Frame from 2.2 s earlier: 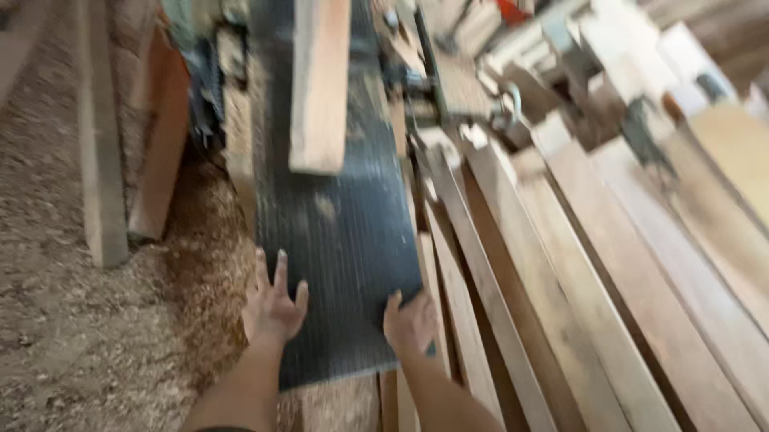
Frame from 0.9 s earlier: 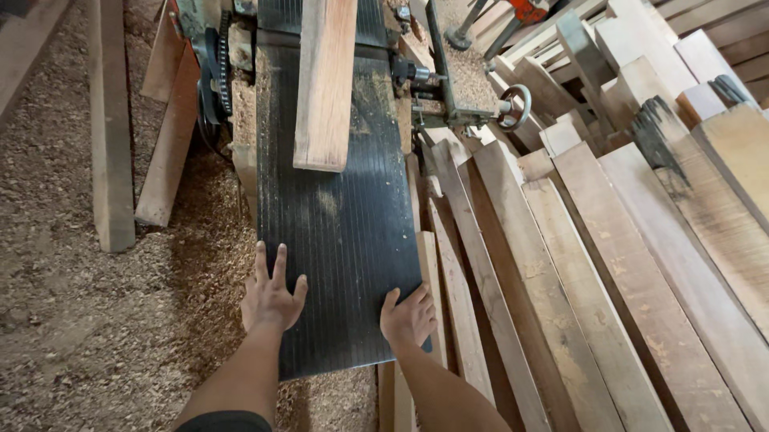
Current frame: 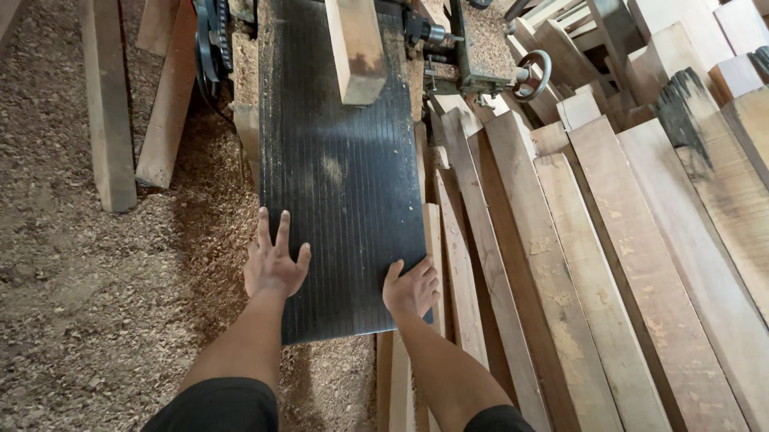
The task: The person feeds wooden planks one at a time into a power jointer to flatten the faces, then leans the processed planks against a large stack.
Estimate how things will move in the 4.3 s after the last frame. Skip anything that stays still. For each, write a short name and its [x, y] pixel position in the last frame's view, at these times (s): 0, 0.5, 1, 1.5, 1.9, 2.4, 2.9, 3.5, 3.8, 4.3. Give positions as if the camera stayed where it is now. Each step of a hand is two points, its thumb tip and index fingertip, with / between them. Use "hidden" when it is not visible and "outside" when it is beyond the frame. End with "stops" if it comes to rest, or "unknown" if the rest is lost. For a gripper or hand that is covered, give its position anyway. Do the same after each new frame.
long pale wooden plank: [356, 48] [356, 48] [355, 197] [370, 310] [378, 331] [383, 385] [378, 355] [415, 275] [412, 178] [394, 36]
left hand: [305, 247]/[283, 212] [307, 249]/[284, 211] [306, 251]/[283, 214] [304, 251]/[281, 213] [314, 237]/[290, 208] [384, 247]/[365, 194] [400, 341]/[378, 283] [365, 194]/[333, 169] [331, 241]/[302, 208] [328, 245]/[299, 212]
right hand: [400, 262]/[433, 255] [393, 182]/[431, 175] [345, 231]/[371, 189] outside/[387, 405] outside outside outside outside/[413, 412] [429, 253]/[466, 220] [427, 258]/[445, 267]

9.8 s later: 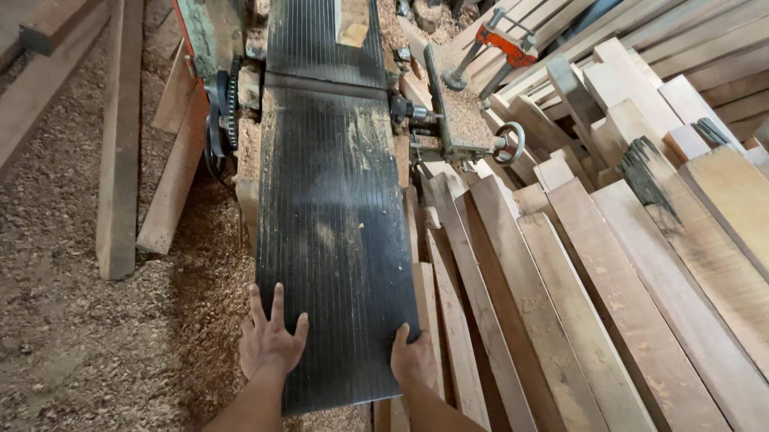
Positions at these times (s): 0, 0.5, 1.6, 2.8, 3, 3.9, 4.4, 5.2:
long pale wooden plank: [352, 20] [352, 20] [352, 20] [352, 20] [352, 20] [315, 124] [304, 184] [274, 305]
left hand: [303, 317]/[276, 285] [304, 316]/[277, 284] [303, 316]/[275, 284] [297, 316]/[270, 285] [297, 308]/[268, 279] [320, 167]/[287, 131] [322, 229]/[278, 182] [324, 288]/[274, 238]

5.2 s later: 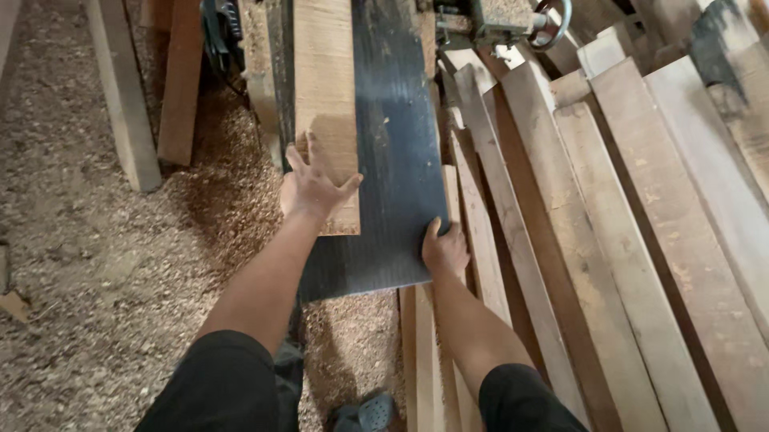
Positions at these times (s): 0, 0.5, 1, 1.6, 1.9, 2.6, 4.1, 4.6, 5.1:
long pale wooden plank: [326, 118] [328, 177] [333, 268] [353, 323] [361, 337] [374, 401] outside [450, 419] [440, 292]
left hand: [360, 180]/[304, 128] [369, 243]/[309, 200] [375, 344]/[359, 304] [350, 178]/[321, 135] [387, 156]/[360, 103] [377, 227]/[350, 164] [403, 396]/[374, 335] [420, 212]/[395, 155] [310, 231]/[272, 202]
right hand: [435, 221]/[451, 228] [358, 170]/[396, 146] [307, 237]/[360, 190] [324, 348]/[371, 287] [326, 387]/[382, 330] [367, 364]/[368, 356] outside [434, 337]/[424, 334] [462, 265]/[462, 268]

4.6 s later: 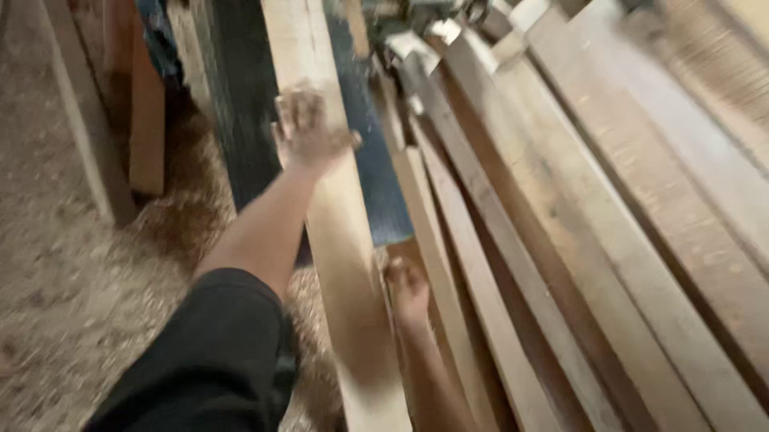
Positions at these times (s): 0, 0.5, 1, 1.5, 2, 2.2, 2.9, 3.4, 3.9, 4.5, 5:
long pale wooden plank: [336, 210] outside outside stops
left hand: [352, 140]/[319, 93] [259, 185]/[218, 165] [257, 177]/[221, 158] [252, 178]/[217, 159] [248, 168]/[203, 160] [247, 166]/[202, 159] [248, 166]/[206, 164] stops
right hand: [395, 266]/[388, 268] [412, 197]/[416, 205] [376, 163]/[400, 171] stops

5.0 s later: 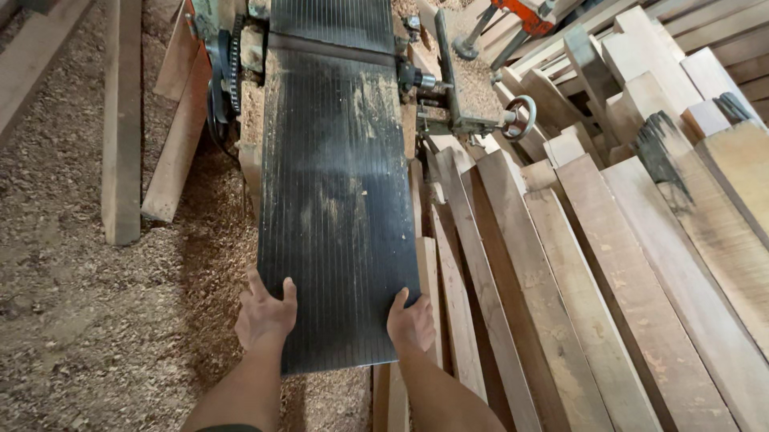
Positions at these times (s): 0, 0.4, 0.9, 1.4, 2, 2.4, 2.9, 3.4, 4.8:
long pale wooden plank: [312, 107] [312, 107] [312, 107] [312, 107] [312, 107] [312, 107] [312, 107] [312, 107] [334, 54]
left hand: [288, 280]/[247, 265] [288, 281]/[246, 266] [287, 281]/[246, 267] [287, 280]/[245, 265] [287, 281]/[246, 266] [289, 281]/[249, 266] [291, 282]/[252, 271] [288, 279]/[248, 264] [351, 134]/[318, 88]

